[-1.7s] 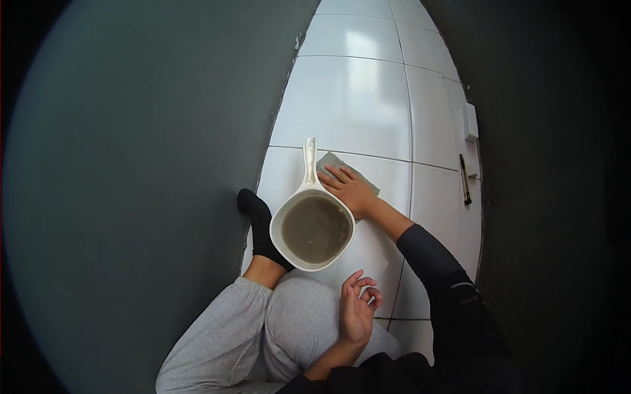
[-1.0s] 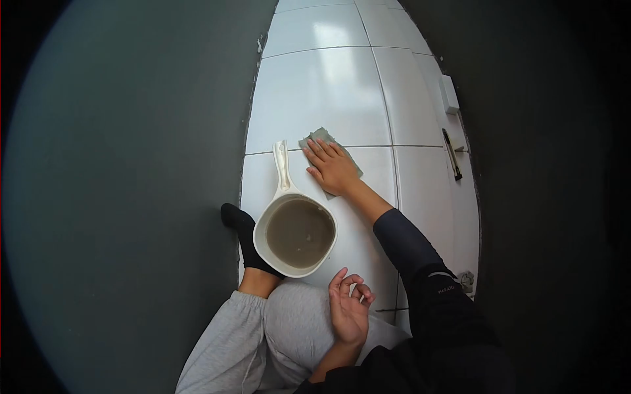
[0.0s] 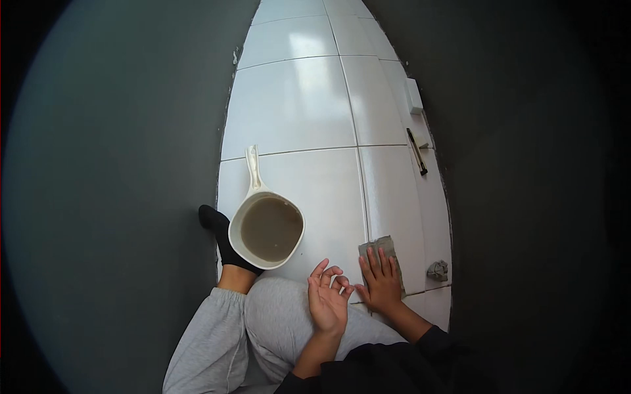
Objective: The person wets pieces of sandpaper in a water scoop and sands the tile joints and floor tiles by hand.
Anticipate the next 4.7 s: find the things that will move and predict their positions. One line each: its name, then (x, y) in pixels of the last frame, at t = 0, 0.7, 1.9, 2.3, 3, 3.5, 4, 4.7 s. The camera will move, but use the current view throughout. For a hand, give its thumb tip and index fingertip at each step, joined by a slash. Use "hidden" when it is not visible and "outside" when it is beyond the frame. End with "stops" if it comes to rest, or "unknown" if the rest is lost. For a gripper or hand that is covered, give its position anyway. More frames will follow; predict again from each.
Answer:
flat folded grey-green sheet: (381, 268) (376, 243) (356, 266) (335, 169) (388, 226) (404, 180) (413, 225) (353, 195)
left hand: (307, 276)/(327, 261) (305, 275)/(325, 260) (300, 278)/(324, 261) (302, 276)/(326, 259) (360, 276)/(373, 270) unknown
right hand: (358, 280)/(366, 253) (349, 260)/(359, 230) (342, 289)/(328, 272) (318, 177)/(312, 160) (367, 234)/(373, 209) (383, 181)/(394, 161) (389, 229)/(402, 202) (333, 208)/(338, 180)

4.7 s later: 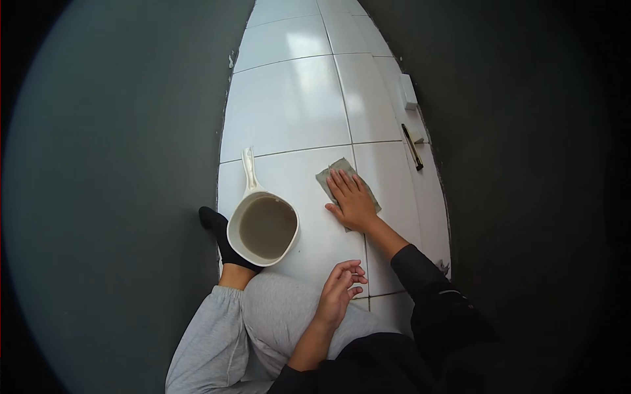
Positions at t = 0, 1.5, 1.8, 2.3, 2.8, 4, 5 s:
flat folded grey-green sheet: (347, 192) (384, 225) stops
black and yellow utility knife: (412, 147) (430, 232) (430, 264) stops
white rectangular block: (408, 92) (408, 92) (408, 92) (408, 91) (407, 111) outside outside
left hand: (347, 272)/(359, 263) (351, 273)/(361, 266) (352, 274)/(363, 267) (345, 271)/(357, 264) (341, 268)/(353, 259) outside outside
right hand: (327, 206)/(331, 178) (432, 239)/(436, 229) (436, 259)/(438, 249) (406, 116)/(404, 100) (406, 125)/(410, 118) outside outside

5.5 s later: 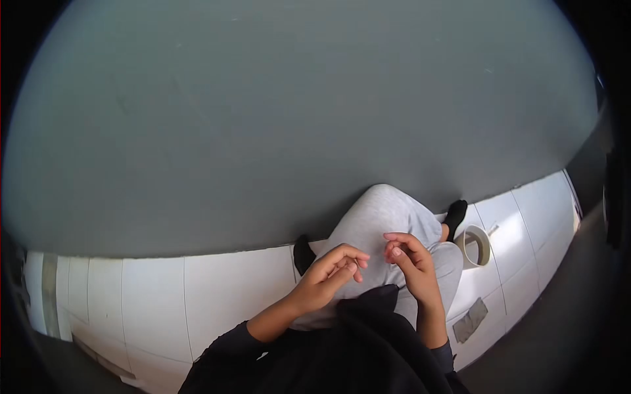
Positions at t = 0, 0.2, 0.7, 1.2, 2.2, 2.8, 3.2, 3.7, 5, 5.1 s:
crumpled grey-green wad: (434, 376) (434, 376) (434, 376) (438, 373) (462, 330) (465, 327) (483, 307) (498, 324) (474, 326) (457, 333)
black and yellow utility knife: (447, 366) (447, 366) (447, 366) (447, 366) (449, 363) (438, 372) (458, 356) (448, 369) (444, 363) (435, 370)
left hand: (352, 267)/(367, 260) (451, 286)/(457, 289) (464, 328)/(463, 332) (459, 332)/(458, 334) (460, 326)/(466, 322) (464, 319)/(469, 317) (480, 301)/(486, 295) (498, 317)/(501, 314) (480, 315)/(482, 318) (463, 322)/(466, 325)
right hand: (393, 252)/(386, 238) (474, 281)/(470, 270) (466, 371)/(468, 368) (440, 376)/(447, 375) (451, 366)/(451, 367) (431, 377)/(439, 373) (450, 360)/(463, 353) (435, 363)/(449, 364) (432, 364)/(442, 362) (422, 373)/(432, 370)

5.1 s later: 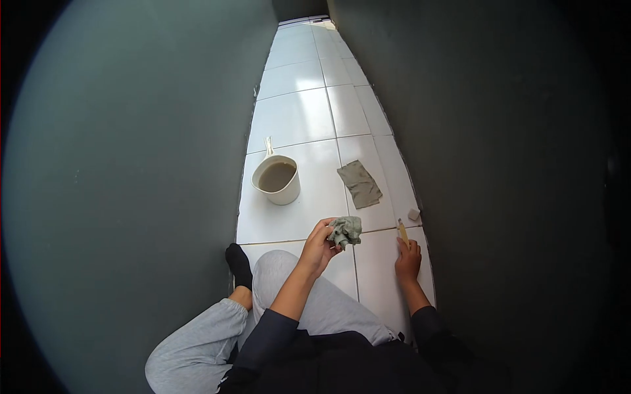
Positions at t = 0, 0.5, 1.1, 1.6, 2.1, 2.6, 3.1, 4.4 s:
flat folded grey-green sheet: (359, 184) (359, 184) (359, 184) (359, 184) (356, 182) (372, 160) (346, 165) (362, 214)
crumpled grey-green wad: (345, 231) (359, 262) (367, 271) (362, 264) (342, 253) (343, 246) (341, 240) (341, 247)
black and yellow utility knife: (403, 234) (432, 310) hidden hidden hidden hidden hidden hidden
left hand: (332, 226)/(339, 220) (348, 251)/(357, 253) (357, 261)/(365, 259) (350, 255)/(358, 254) (327, 253)/(332, 246) (329, 246)/(333, 242) (327, 242)/(332, 236) (320, 246)/(329, 240)
right hand: (402, 251)/(401, 240) (425, 322)/(426, 316) (410, 227)/(410, 218) (419, 302)/(421, 296) (352, 192)/(352, 179) (352, 155)/(359, 142) (328, 166)/(328, 152) (340, 213)/(345, 193)

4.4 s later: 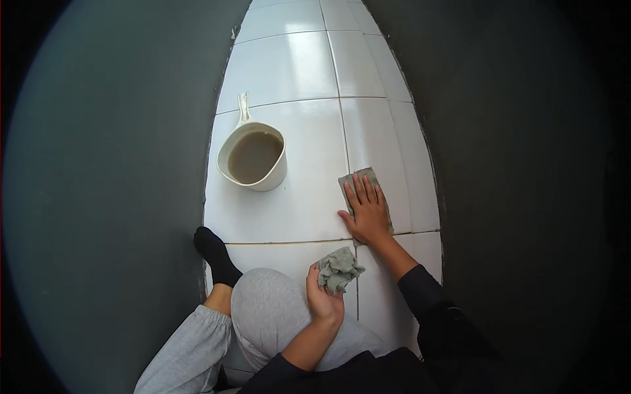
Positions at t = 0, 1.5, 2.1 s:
flat folded grey-green sheet: (365, 203) (227, 229) (268, 240)
crumpled grey-green wad: (339, 270) (277, 250) (306, 248)
left hand: (312, 268)/(324, 258) (249, 258)/(257, 241) (278, 244)/(290, 232)
right hand: (340, 211)/(348, 183) (224, 242)/(211, 227) (268, 258)/(255, 241)

